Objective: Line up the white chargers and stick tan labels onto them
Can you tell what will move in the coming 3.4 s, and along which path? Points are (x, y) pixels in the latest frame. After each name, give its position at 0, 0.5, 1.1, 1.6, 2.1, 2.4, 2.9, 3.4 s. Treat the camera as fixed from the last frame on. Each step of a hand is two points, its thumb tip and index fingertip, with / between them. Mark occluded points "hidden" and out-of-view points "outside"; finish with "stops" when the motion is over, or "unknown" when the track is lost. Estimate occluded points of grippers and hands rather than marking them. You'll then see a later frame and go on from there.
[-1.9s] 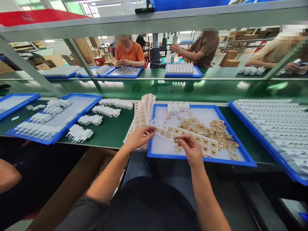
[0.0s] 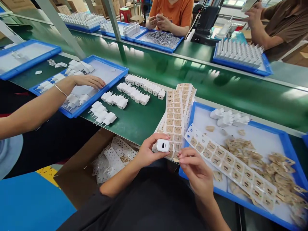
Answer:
white USB charger: (163, 146) (183, 154) (188, 159) (190, 163) stops
tan label: (177, 155) (192, 166) (198, 170) (195, 166) (194, 167) (194, 167) (193, 167) (192, 164)
left hand: (170, 154)/(168, 139) (182, 166)/(185, 149) (191, 171)/(193, 152) (190, 175)/(193, 157) (190, 176)/(194, 159) stops
right hand: (182, 162)/(180, 164) (196, 167)/(197, 163) (202, 169)/(203, 165) (200, 168)/(199, 163) (199, 169)/(198, 164) (200, 169)/(198, 164) (197, 165)/(197, 165) (200, 160)/(203, 154)

